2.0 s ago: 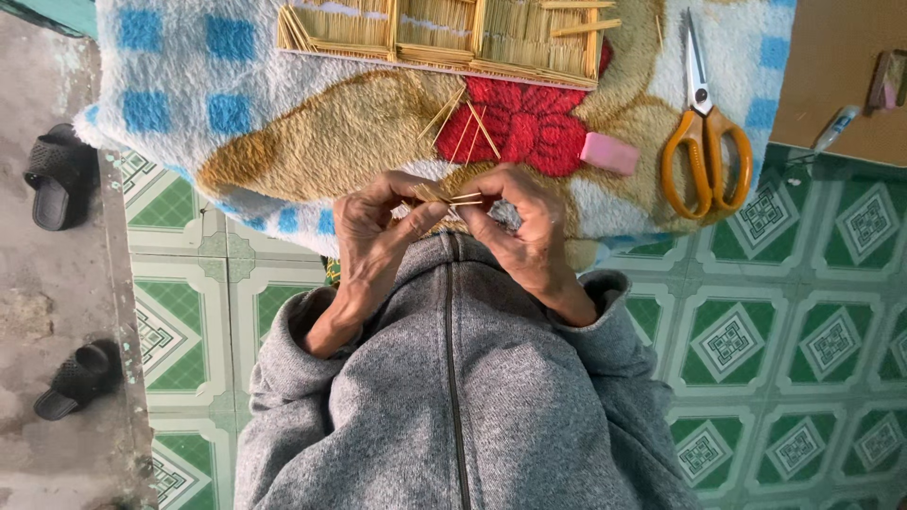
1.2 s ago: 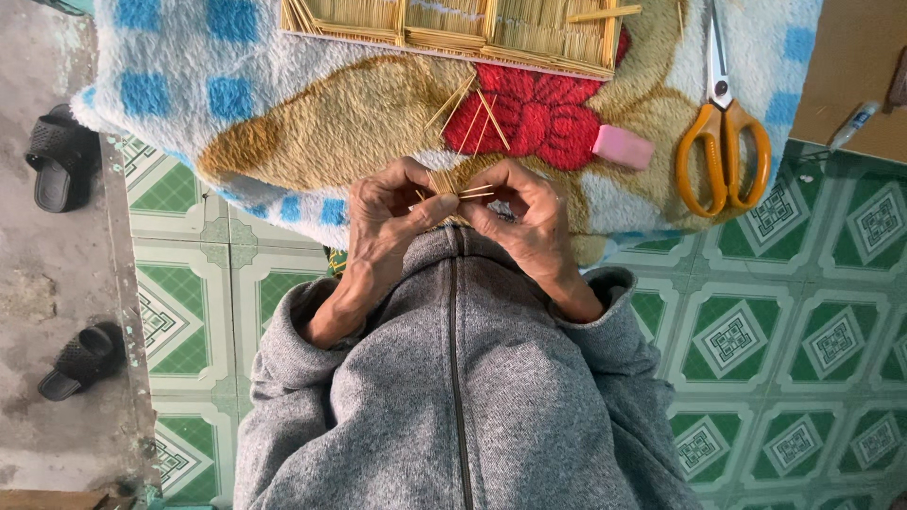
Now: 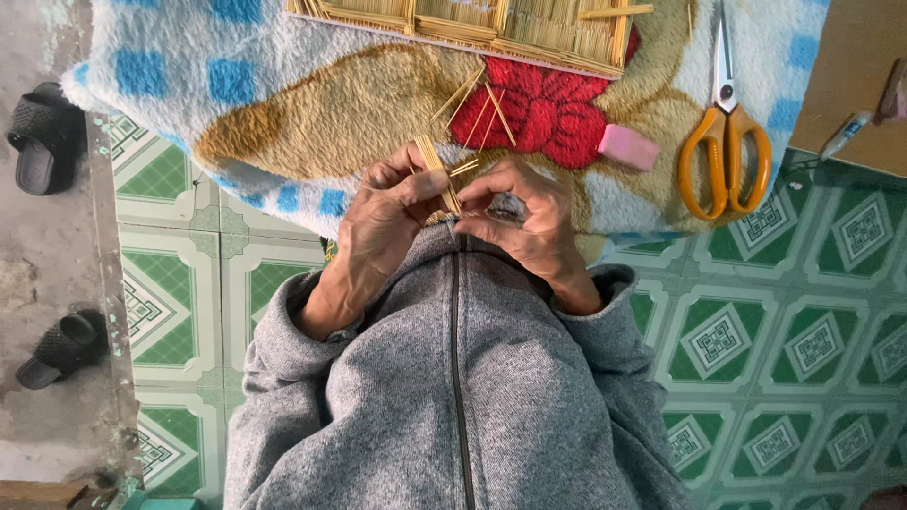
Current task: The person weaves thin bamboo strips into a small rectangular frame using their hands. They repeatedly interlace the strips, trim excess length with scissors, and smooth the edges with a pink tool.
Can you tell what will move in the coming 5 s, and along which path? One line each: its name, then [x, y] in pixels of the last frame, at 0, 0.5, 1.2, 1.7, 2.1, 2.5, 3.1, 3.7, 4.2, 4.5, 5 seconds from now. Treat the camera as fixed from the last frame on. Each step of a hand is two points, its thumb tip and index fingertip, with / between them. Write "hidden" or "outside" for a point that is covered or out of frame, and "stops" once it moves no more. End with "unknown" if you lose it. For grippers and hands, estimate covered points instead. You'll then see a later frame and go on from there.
small woven bamboo strip bundle: [439, 176] [438, 175] [445, 181] [467, 198] [471, 196] [468, 193] [461, 184] [460, 183] [446, 176] [431, 164] [423, 162]
left hand: [444, 185]/[432, 183] [446, 184]/[432, 182] [454, 188]/[442, 190] [475, 207]/[463, 206] [479, 212]/[469, 205] [479, 207]/[470, 204] [472, 200]/[457, 196] [479, 199]/[462, 192] [466, 180]/[454, 176] [442, 168]/[434, 163] [436, 172]/[422, 167]
right hand: [450, 224]/[463, 195] [452, 213]/[462, 193] [505, 181]/[507, 154] [474, 190]/[476, 177] [476, 182]/[483, 176] [484, 182]/[481, 153] [481, 189]/[491, 185] [485, 184]/[492, 185] [486, 195]/[492, 158] [524, 128]/[526, 129] [491, 123]/[495, 133]

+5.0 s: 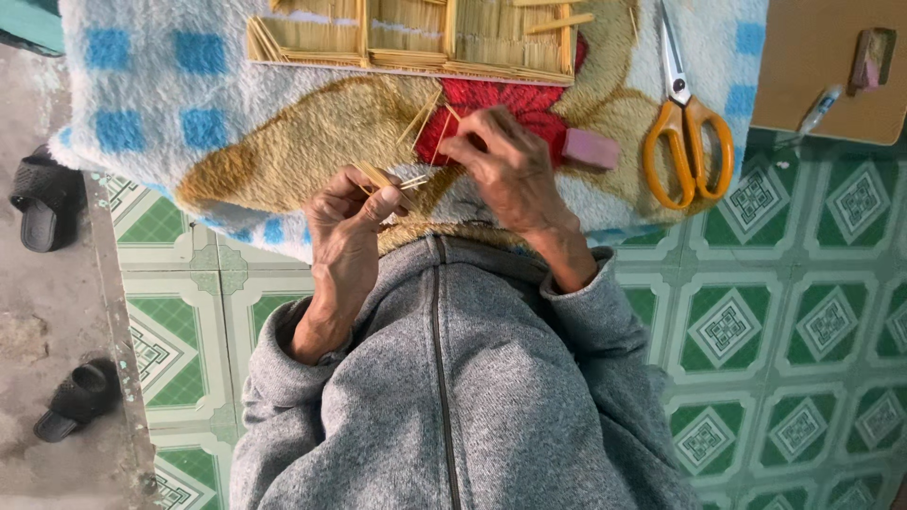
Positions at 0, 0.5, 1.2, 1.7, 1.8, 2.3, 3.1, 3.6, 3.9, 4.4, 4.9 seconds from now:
small woven bamboo strip bundle: [387, 184] [396, 191] [417, 206] [418, 203] [419, 203] [417, 202] [399, 193] [390, 188] [389, 185] [373, 181] [384, 186]
thin bamboo stick: [464, 134] [476, 130] [440, 207] hidden hidden hidden hidden hidden hidden hidden hidden
thin bamboo stick: [439, 140] [439, 140] [439, 140] [439, 140] [439, 140] [439, 140] [439, 140] [439, 140] [439, 140] [439, 140] [437, 163]
left hand: [400, 193]/[387, 189] [407, 197]/[393, 195] [425, 209]/[417, 205] [434, 212]/[423, 209] [433, 210]/[422, 207] [436, 212]/[424, 211] [409, 197]/[401, 199] [401, 190]/[392, 191] [395, 188]/[392, 187] [385, 188]/[375, 185] [393, 189]/[387, 189]
right hand: [452, 140]/[457, 149] [485, 115]/[494, 110] [450, 201]/[452, 198] [426, 197]/[433, 190] [426, 196]/[434, 189] [421, 198]/[429, 189] [441, 193]/[436, 181] [407, 218]/[418, 207] [422, 212]/[422, 209] [470, 130]/[475, 120] [457, 132]/[453, 132]

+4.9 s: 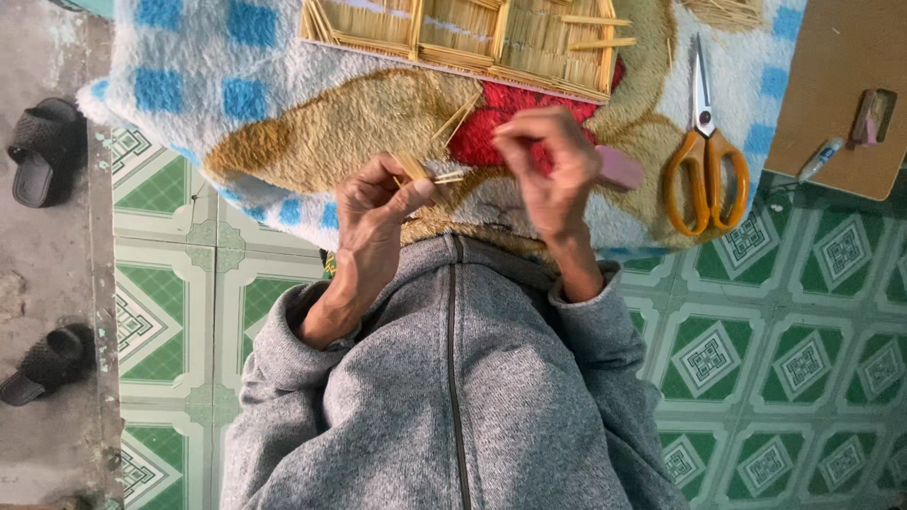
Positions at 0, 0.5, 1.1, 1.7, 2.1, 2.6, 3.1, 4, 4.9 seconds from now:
small woven bamboo strip bundle: [421, 177] [434, 187] [445, 189] [445, 189] [444, 189] [449, 188] [440, 186] [430, 182] [444, 189]
thin bamboo stick: [472, 161] [472, 188] hidden hidden hidden hidden hidden hidden hidden
left hand: [429, 181]/[423, 180] [445, 194]/[430, 194] [453, 200]/[440, 194] [456, 198]/[445, 194] [459, 199]/[445, 199] [475, 201]/[458, 203] [446, 189]/[442, 190] [437, 185]/[427, 188] [462, 200]/[450, 199]
right hand: [502, 133]/[498, 132] [492, 180]/[498, 173] [464, 183]/[469, 182] [457, 179]/[465, 178] [456, 183]/[464, 179] [454, 180]/[463, 174] [469, 204]/[476, 165] [449, 223]/[455, 182] [461, 193]/[468, 189]

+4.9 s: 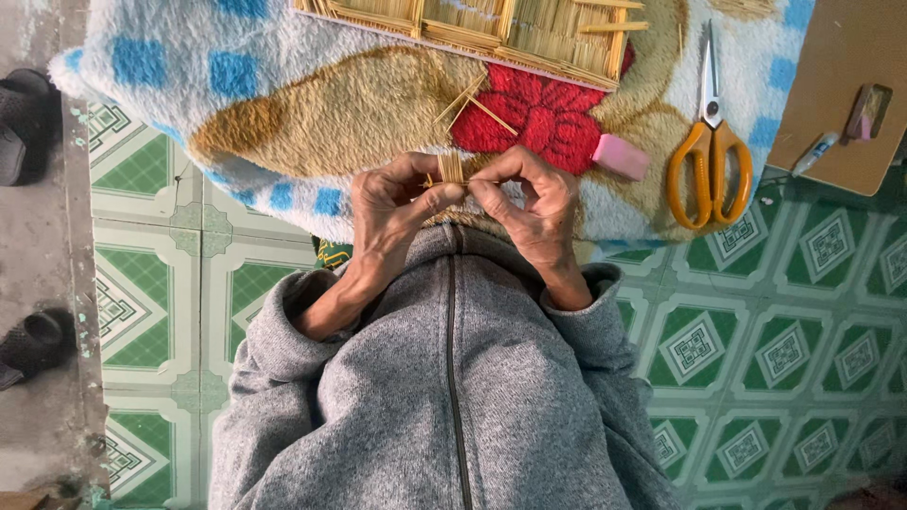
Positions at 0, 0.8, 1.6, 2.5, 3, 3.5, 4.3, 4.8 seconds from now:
small woven bamboo strip bundle: [451, 177] [454, 177] [453, 175] [464, 181] [464, 187] [458, 183] [393, 114] [390, 111]
orange-handled scissors: [711, 135] [711, 135] [711, 135] [711, 135] [718, 134] [574, 211] [514, 170] [508, 157]
left hand: [470, 189]/[457, 188] [473, 190]/[458, 187] [471, 181]/[453, 189] [478, 188]/[462, 191] [477, 196]/[456, 208] [473, 188]/[466, 183] [405, 108]/[404, 109] [404, 110]/[396, 110]
right hand: [468, 181]/[475, 178] [472, 183]/[481, 183] [469, 178]/[478, 168] [540, 163]/[519, 134] [711, 181]/[737, 159] [581, 251]/[614, 211] [530, 211]/[555, 176] [525, 201]/[546, 166]

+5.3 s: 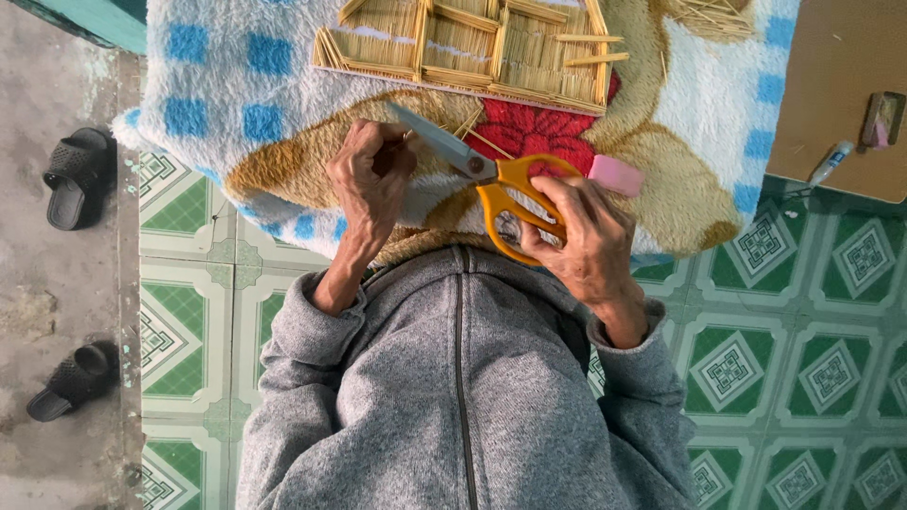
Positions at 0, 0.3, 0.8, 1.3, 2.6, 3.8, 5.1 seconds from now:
small woven bamboo strip bundle: [398, 144] [397, 148] [449, 195] [456, 203] [472, 230] [476, 240] [419, 198]
orange-handled scissors: [497, 174] [586, 171] [679, 152] [671, 155] stops
left hand: [414, 141]/[403, 141] [418, 144]/[408, 140] [454, 200]/[447, 202] [460, 204]/[452, 209] [491, 234]/[476, 230] [493, 249]/[477, 242] [430, 203]/[423, 205]
right hand: [522, 211]/[534, 182] [594, 219]/[621, 185] [673, 204]/[700, 181] [507, 258]/[517, 235] [455, 271]/[485, 181] [456, 272]/[467, 196] [507, 153]/[509, 151]

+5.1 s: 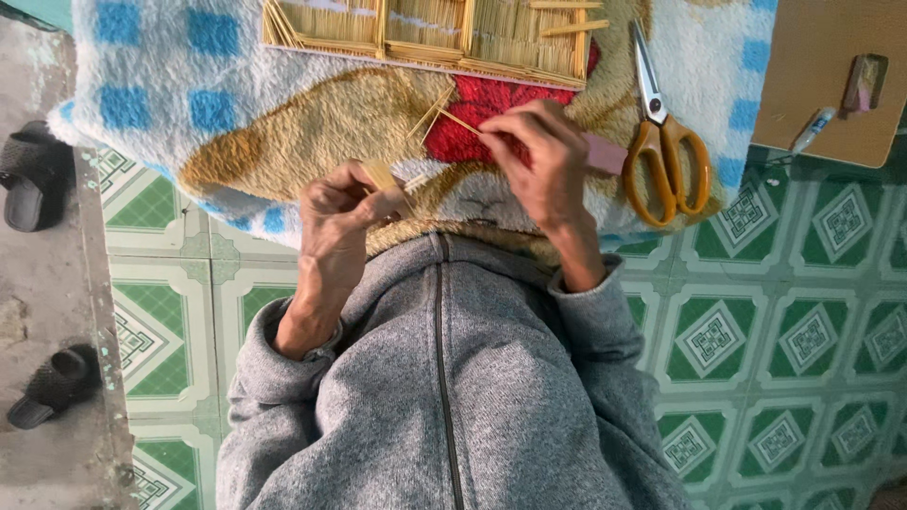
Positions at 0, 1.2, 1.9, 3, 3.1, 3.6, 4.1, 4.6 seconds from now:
small woven bamboo strip bundle: [390, 188] [386, 190] [404, 207] [418, 210] [417, 210] [420, 212] [421, 209] [420, 204]
thin bamboo stick: [432, 122] hidden [461, 205] hidden hidden hidden hidden hidden
left hand: [402, 193]/[395, 195] [394, 195]/[372, 201] [428, 217]/[407, 214] [431, 220]/[419, 212] [430, 222]/[417, 214] [437, 223]/[423, 221] stops
right hand: [484, 134]/[485, 132] [449, 118]/[457, 116] [474, 185]/[476, 173] [420, 199]/[427, 188] [419, 204]/[427, 191] [420, 208]/[429, 192] [418, 205]/[425, 191] [421, 201]/[419, 179]

